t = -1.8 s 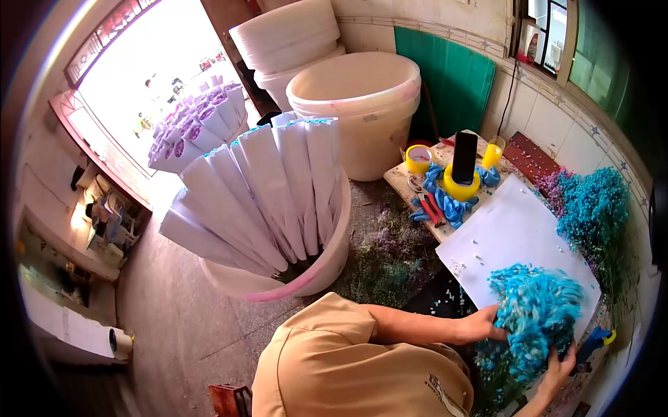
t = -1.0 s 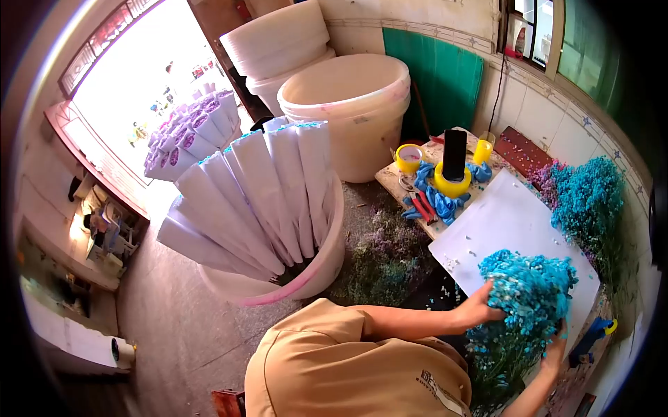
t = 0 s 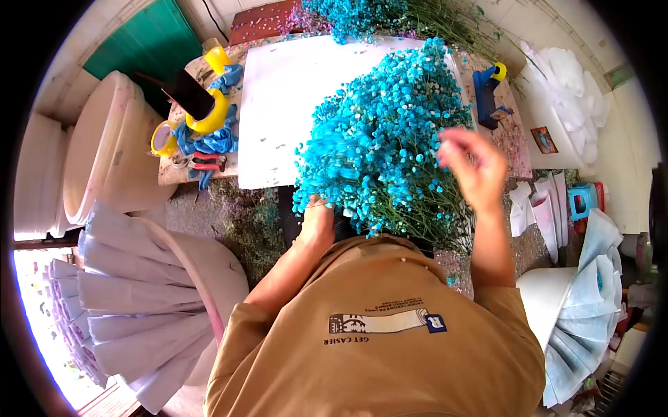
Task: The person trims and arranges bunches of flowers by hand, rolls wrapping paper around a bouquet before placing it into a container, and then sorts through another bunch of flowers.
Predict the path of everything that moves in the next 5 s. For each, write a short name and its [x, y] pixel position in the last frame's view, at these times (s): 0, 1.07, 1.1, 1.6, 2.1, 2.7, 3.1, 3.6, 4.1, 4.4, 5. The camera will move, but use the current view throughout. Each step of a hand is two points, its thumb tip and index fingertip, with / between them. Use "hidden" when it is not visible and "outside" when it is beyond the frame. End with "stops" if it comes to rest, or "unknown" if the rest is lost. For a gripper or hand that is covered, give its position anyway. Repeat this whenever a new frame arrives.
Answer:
large bunch of blue baby's breath flowers: [388, 146] [387, 153] [386, 153] [380, 148] [385, 140] [384, 152] [399, 150] [406, 144] [393, 148] [399, 147] [404, 148]
sprig of blue and white blossoms: hidden hidden hidden [334, 199] [420, 161] [344, 192] [329, 188] [335, 205] [350, 279] [140, 240] hidden
left hand: [332, 196]/[329, 183] [326, 202]/[313, 193] [327, 205]/[313, 196] [337, 234]/[329, 227] [351, 216]/[356, 198] [357, 221]/[353, 204] [348, 202]/[352, 197] [350, 205]/[359, 204] [359, 268]/[355, 256] [166, 236]/[170, 224] [398, 234]/[394, 220]
right hand: [444, 146]/[444, 132] [362, 245]/[362, 224] [354, 250]/[350, 231] [359, 208]/[354, 192] [408, 193]/[409, 177] [383, 214]/[380, 199] [387, 228]/[388, 222] [405, 217]/[409, 218] [407, 208]/[408, 210] [422, 190]/[422, 192] [424, 186]/[421, 185]

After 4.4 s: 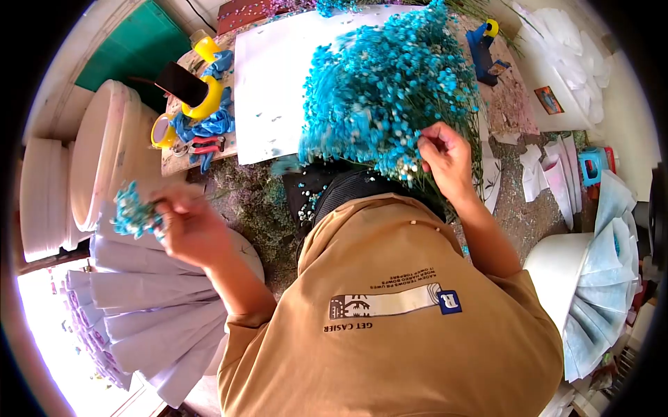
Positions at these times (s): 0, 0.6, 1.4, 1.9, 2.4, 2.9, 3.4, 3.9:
large bunch of blue baby's breath flowers: [391, 99] [396, 98] [414, 109] [417, 109] [406, 108] [399, 107] [391, 114] [381, 102]
tiny sprig of whitish buds: hidden hidden [407, 175] [391, 184] [375, 194] [359, 204] [267, 179] hidden
left hand: [160, 207]/[164, 194] [401, 187]/[394, 172] [402, 191]/[397, 184] [428, 199]/[430, 188] [389, 195]/[398, 187] [371, 203]/[381, 189] [274, 184]/[285, 172] [310, 147]/[306, 138]
right hand: [422, 140]/[421, 142] [423, 135]/[419, 135] [443, 209]/[441, 200] [441, 197]/[438, 192] [435, 198]/[435, 194] [431, 207]/[430, 203] [419, 213]/[419, 199] [395, 176]/[391, 167]

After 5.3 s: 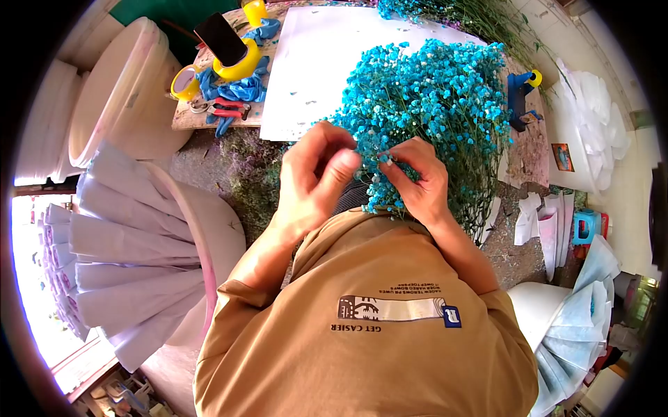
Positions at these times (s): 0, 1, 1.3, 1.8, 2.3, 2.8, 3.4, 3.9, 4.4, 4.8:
left hand: [367, 160]/[355, 148] [340, 146]/[344, 142] [351, 161]/[351, 156] [355, 171]/[352, 159] [344, 160]/[348, 161] [326, 151]/[336, 160] [362, 160]/[356, 156] [362, 168]/[360, 158] [366, 147]/[362, 132] [343, 131]/[350, 139]

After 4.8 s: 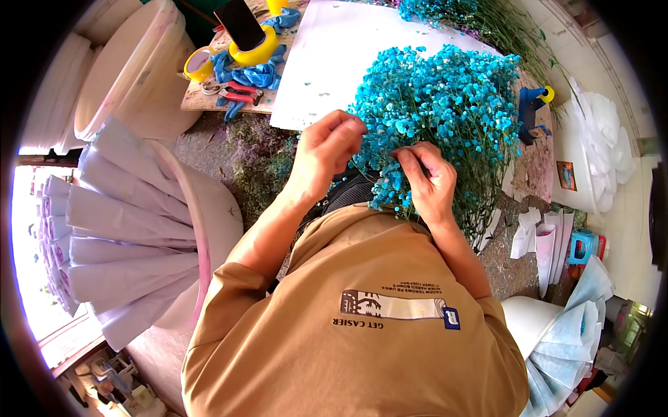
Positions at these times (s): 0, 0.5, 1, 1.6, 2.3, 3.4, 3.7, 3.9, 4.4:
left hand: [359, 123]/[364, 132] [362, 143]/[367, 159] [389, 176]/[383, 176] [393, 167]/[387, 157] [376, 166]/[378, 167] [383, 143]/[383, 134] [365, 115]/[366, 114] [379, 104]/[373, 96] [358, 148]/[357, 138]
right hand: [405, 152]/[400, 153] [404, 153]/[403, 155] [405, 152]/[404, 154] [405, 152]/[406, 154] [418, 144]/[409, 147] [418, 147]/[411, 147] [409, 153]/[407, 156] [402, 156]/[401, 158] [401, 155]/[399, 158]

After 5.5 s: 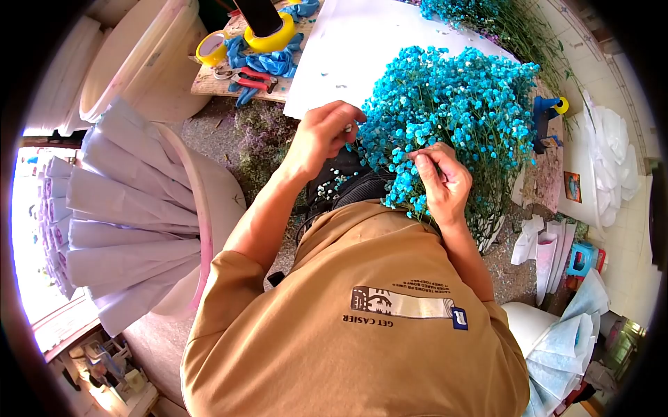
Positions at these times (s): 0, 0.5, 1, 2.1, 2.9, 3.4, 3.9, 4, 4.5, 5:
left hand: [354, 113]/[362, 120] [323, 107]/[330, 117] [321, 112]/[327, 122] [343, 129]/[340, 124] [339, 132]/[336, 129] [341, 126]/[340, 121] [338, 123]/[337, 119] [331, 113]/[332, 112] [349, 124]/[349, 119] [354, 112]/[354, 110]
right hand: [418, 157]/[416, 159] [417, 156]/[416, 156] [412, 159]/[411, 159] [409, 158]/[408, 158] [406, 159]/[406, 159] [403, 160]/[404, 160] unknown

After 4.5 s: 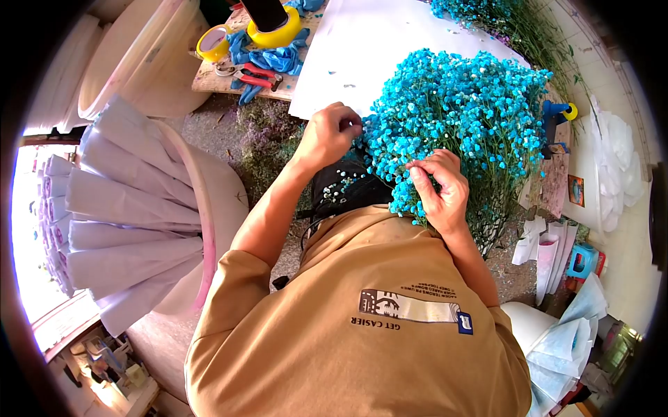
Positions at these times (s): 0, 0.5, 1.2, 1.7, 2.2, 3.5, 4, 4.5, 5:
large bunch of blue baby's breath flowers: [457, 123] [456, 123] [448, 123] [445, 123] [444, 124] [447, 125] [458, 124] [495, 133] [503, 133]
left hand: [358, 127]/[357, 121] [364, 115]/[364, 112] [374, 114]/[374, 107] [364, 95]/[370, 101] [366, 97]/[371, 94] [386, 93]/[387, 91] [395, 71]/[395, 72] [490, 86]/[482, 82] [476, 40]/[474, 51]

